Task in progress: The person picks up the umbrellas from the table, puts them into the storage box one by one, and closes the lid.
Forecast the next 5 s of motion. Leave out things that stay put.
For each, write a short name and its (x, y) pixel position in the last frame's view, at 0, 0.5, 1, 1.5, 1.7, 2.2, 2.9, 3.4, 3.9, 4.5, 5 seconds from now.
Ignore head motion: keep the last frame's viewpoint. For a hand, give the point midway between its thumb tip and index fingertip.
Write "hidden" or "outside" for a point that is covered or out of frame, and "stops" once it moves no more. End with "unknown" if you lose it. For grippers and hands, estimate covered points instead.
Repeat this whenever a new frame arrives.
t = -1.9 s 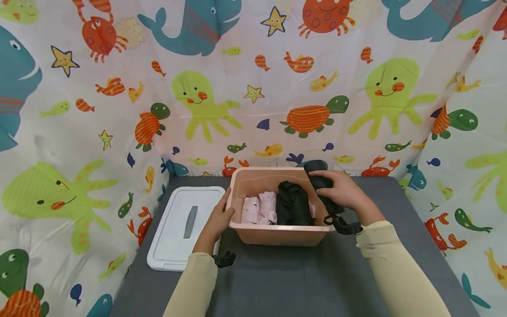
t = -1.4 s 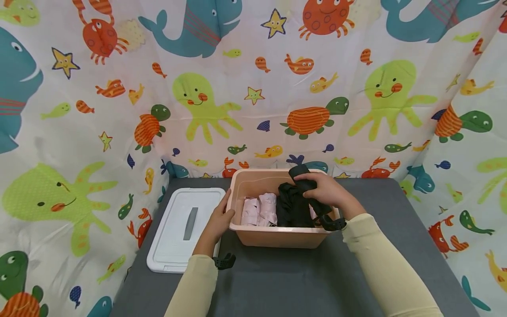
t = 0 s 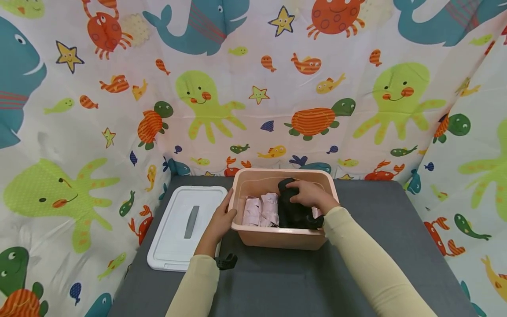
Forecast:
black folded umbrella: (291, 201) (276, 207) stops
left hand: (237, 197) (237, 197) (238, 196) (237, 194) (232, 192) (219, 197) (202, 206) (195, 214) (195, 218) stops
right hand: (289, 193) (293, 194) (296, 192) (301, 190) (305, 193) (312, 200) (319, 212) (321, 222) (326, 231) stops

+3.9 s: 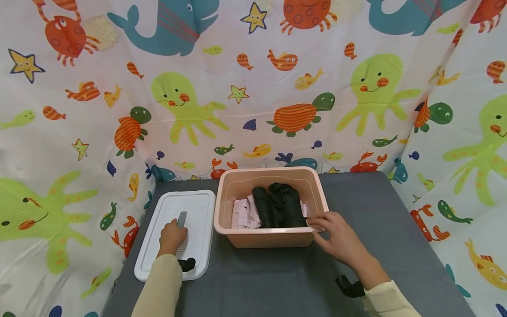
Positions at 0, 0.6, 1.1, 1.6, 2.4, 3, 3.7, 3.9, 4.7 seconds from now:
white box lid with gray handle: (178, 231) (178, 231) (176, 230) (170, 224) (167, 206) (176, 200) (190, 199) (194, 200) (203, 201)
left hand: (182, 224) (182, 228) (179, 227) (175, 220) (167, 206) (176, 201) (189, 199) (192, 199) (203, 198)

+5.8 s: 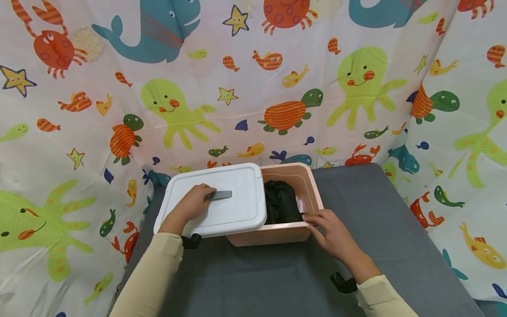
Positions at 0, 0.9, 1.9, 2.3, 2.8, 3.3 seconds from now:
white box lid with gray handle: (214, 198) (235, 196) (255, 194) (261, 192) (267, 192) (269, 195)
left hand: (216, 194) (237, 192) (256, 190) (263, 188) (268, 188) (270, 192)
right hand: (305, 223) (306, 223) (309, 224) (310, 221) (317, 220) (322, 223)

